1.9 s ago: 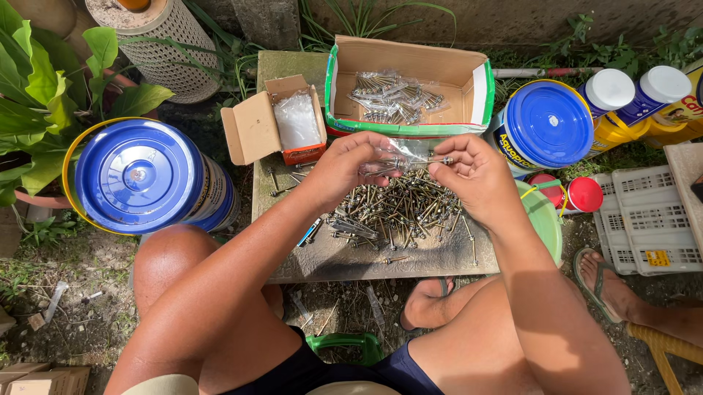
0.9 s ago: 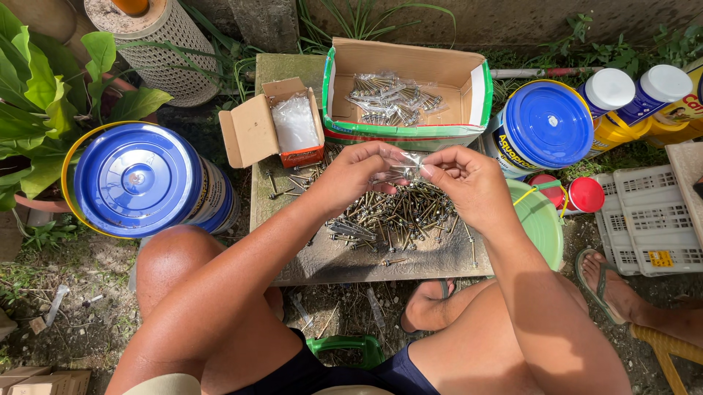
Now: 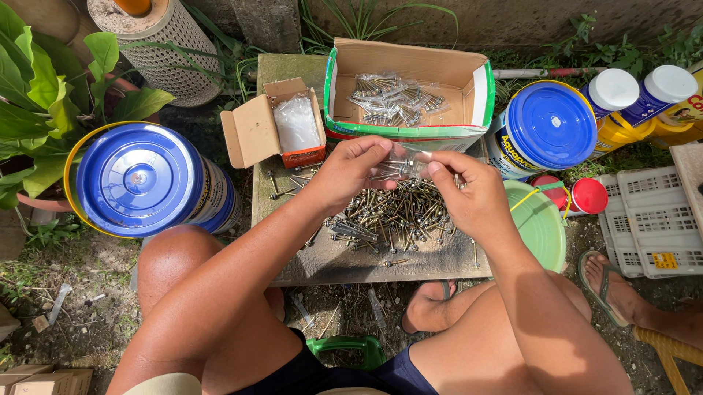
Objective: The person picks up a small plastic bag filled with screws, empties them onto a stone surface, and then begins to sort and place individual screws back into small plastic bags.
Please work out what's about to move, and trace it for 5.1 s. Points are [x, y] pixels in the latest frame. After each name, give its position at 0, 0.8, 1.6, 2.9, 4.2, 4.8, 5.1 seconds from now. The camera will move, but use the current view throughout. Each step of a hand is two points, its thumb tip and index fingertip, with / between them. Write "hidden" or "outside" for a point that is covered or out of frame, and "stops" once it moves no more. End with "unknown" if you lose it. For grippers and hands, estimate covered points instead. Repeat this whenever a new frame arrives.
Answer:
small clear plastic bag of screws: [402, 165] [391, 145] [386, 145] [401, 169] [415, 165] [407, 170] [408, 171]
left hand: [388, 144]/[403, 151] [373, 127]/[386, 135] [368, 127]/[382, 134] [393, 148]/[408, 154] [409, 175]/[408, 172] [406, 173]/[408, 168] [402, 185]/[405, 173]
right hand: [431, 163]/[419, 157] [401, 200]/[410, 191] [451, 145]/[454, 135] [420, 164]/[419, 162] [446, 149]/[423, 144] [423, 162]/[421, 154] [427, 158]/[427, 146]

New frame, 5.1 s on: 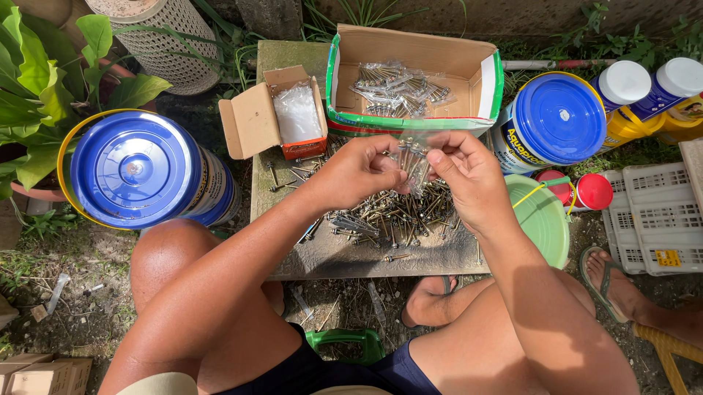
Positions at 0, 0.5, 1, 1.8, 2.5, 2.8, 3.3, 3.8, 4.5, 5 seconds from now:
small clear plastic bag of screws: [412, 165] [410, 163] [410, 148] [393, 150] [392, 155] [396, 157] [405, 162] stops
left hand: [405, 178]/[409, 166] [406, 165]/[407, 145] [399, 144]/[399, 129] [392, 129]/[396, 119] [389, 131]/[392, 126] [387, 137]/[402, 127] [409, 162]/[412, 134] [411, 159]/[411, 122] [407, 163]/[404, 148] [403, 159]/[407, 149]
right hand: [432, 151]/[432, 138] [415, 170]/[420, 146] [402, 174]/[403, 168] [409, 166]/[402, 171] [414, 169]/[406, 168] [408, 177]/[405, 176] [402, 191]/[404, 188] [423, 160]/[421, 163] [416, 165]/[411, 155] [422, 161]/[420, 156]

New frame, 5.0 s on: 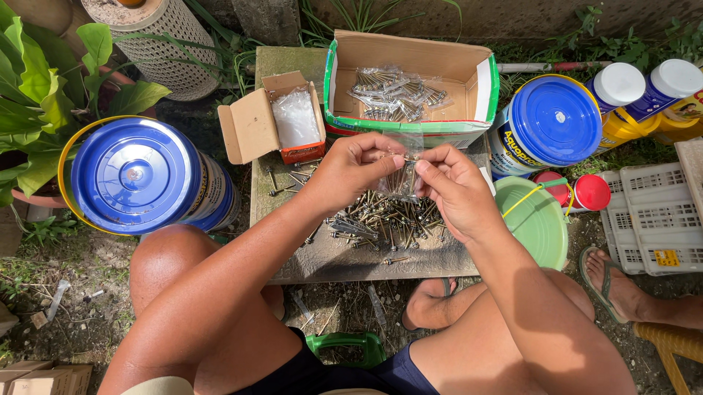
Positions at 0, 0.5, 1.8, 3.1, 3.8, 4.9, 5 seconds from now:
small clear plastic bag of screws: [400, 170] [404, 156] [406, 146] [405, 192] [402, 189] [407, 200] [407, 199]
left hand: [401, 162]/[404, 152] [393, 144]/[394, 135] [391, 138]/[394, 128] [391, 155]/[406, 147] [397, 160]/[405, 147] [392, 169]/[408, 161] [388, 171]/[403, 162]
right hand: [420, 164]/[418, 159] [398, 185]/[403, 171] [411, 166]/[404, 175] [431, 158]/[428, 153] [422, 167]/[418, 160] [436, 175]/[425, 170] [439, 174]/[424, 170]

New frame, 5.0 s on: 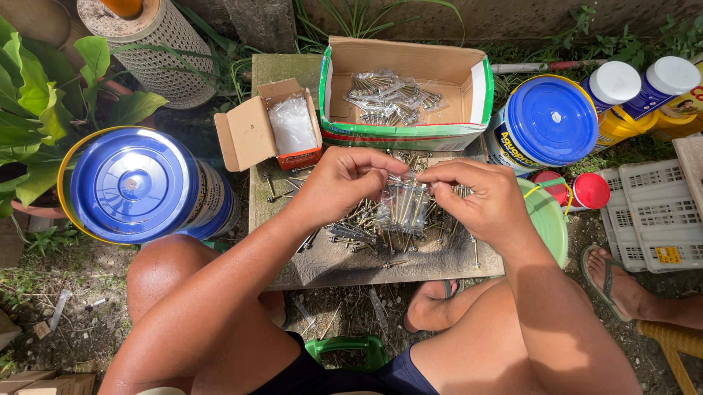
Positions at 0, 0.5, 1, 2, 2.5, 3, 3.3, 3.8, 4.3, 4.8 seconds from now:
small clear plastic bag of screws: [403, 204] [399, 202] [397, 202] [389, 193] [374, 180] [365, 178] [364, 186] [382, 203] [382, 200] [384, 197]
small metal stapler: [350, 233] [350, 233] [350, 233] [350, 233] [350, 233] [343, 224] [399, 189] [401, 207] [401, 201] [427, 180]
left hand: [383, 177]/[399, 167] [394, 176]/[403, 168] [394, 185]/[406, 179] [387, 169]/[394, 167] [369, 156]/[376, 155] [362, 158]/[368, 158] [360, 170]/[366, 170] [379, 186]/[385, 188] [383, 184]/[388, 184] [383, 177]/[386, 179]
right hand: [434, 180]/[419, 176] [431, 178]/[418, 179] [418, 190]/[413, 185] [418, 190]/[417, 185] [391, 200]/[392, 195] [344, 231]/[348, 210] [407, 193]/[395, 179] [396, 216]/[393, 192] [395, 208]/[399, 187] [416, 201]/[414, 179]

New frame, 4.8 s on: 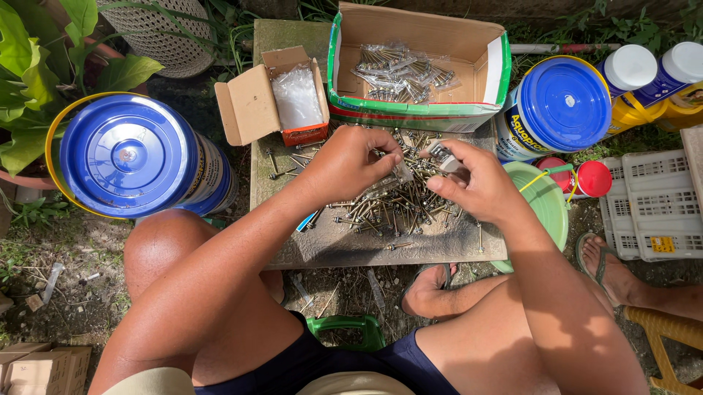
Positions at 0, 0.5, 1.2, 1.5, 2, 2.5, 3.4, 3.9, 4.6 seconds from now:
small clear plastic bag of screws: [395, 176] [395, 184] [407, 182] [406, 184] [408, 183] [407, 183] [391, 150] [399, 145] [419, 91]
small metal stapler: [444, 159] [436, 170] [436, 186] [433, 186] [435, 184] [435, 184] [408, 192] [398, 198] [398, 198]
left hand: [395, 155]/[398, 157] [406, 156]/[409, 153] [412, 162]/[418, 165] [416, 165]/[422, 168] [415, 168]/[420, 168] [416, 169]/[422, 170] [388, 124]/[392, 127] [395, 120]/[398, 120] [299, 90]/[298, 83]
right hand: [429, 181]/[426, 158] [427, 176]/[426, 178] [421, 197]/[423, 171] [417, 199]/[421, 173] [418, 193]/[421, 172] [419, 189]/[423, 173] [401, 194]/[413, 177] [423, 148]/[416, 135] [438, 111]/[432, 102]

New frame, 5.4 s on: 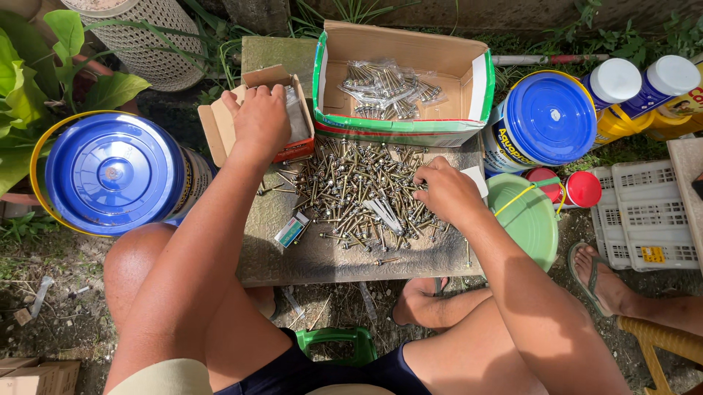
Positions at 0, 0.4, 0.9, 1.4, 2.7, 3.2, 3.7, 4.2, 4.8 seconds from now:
small empty clear plastic bag: hidden hidden [286, 102] [316, 93] [375, 159] [382, 168] [385, 173] [379, 165] [377, 170]
long metal screw: hidden [413, 172] [388, 165] [385, 159] [416, 144] [399, 148] [412, 154] hidden hidden
left hand: [274, 109]/[277, 101] [271, 116]/[280, 96] [277, 114]/[276, 100] [320, 94]/[322, 90] [371, 146]/[368, 147] [382, 155]/[377, 159] [384, 166]/[380, 164] [383, 158]/[378, 162] [382, 159]/[380, 164]
right hand: [418, 197]/[419, 186] [414, 177]/[410, 175] [394, 168]/[386, 161] [394, 157]/[380, 154] [405, 149]/[407, 130] [408, 151]/[397, 146] [407, 157]/[414, 143] [392, 157]/[396, 156] [388, 173]/[387, 174]

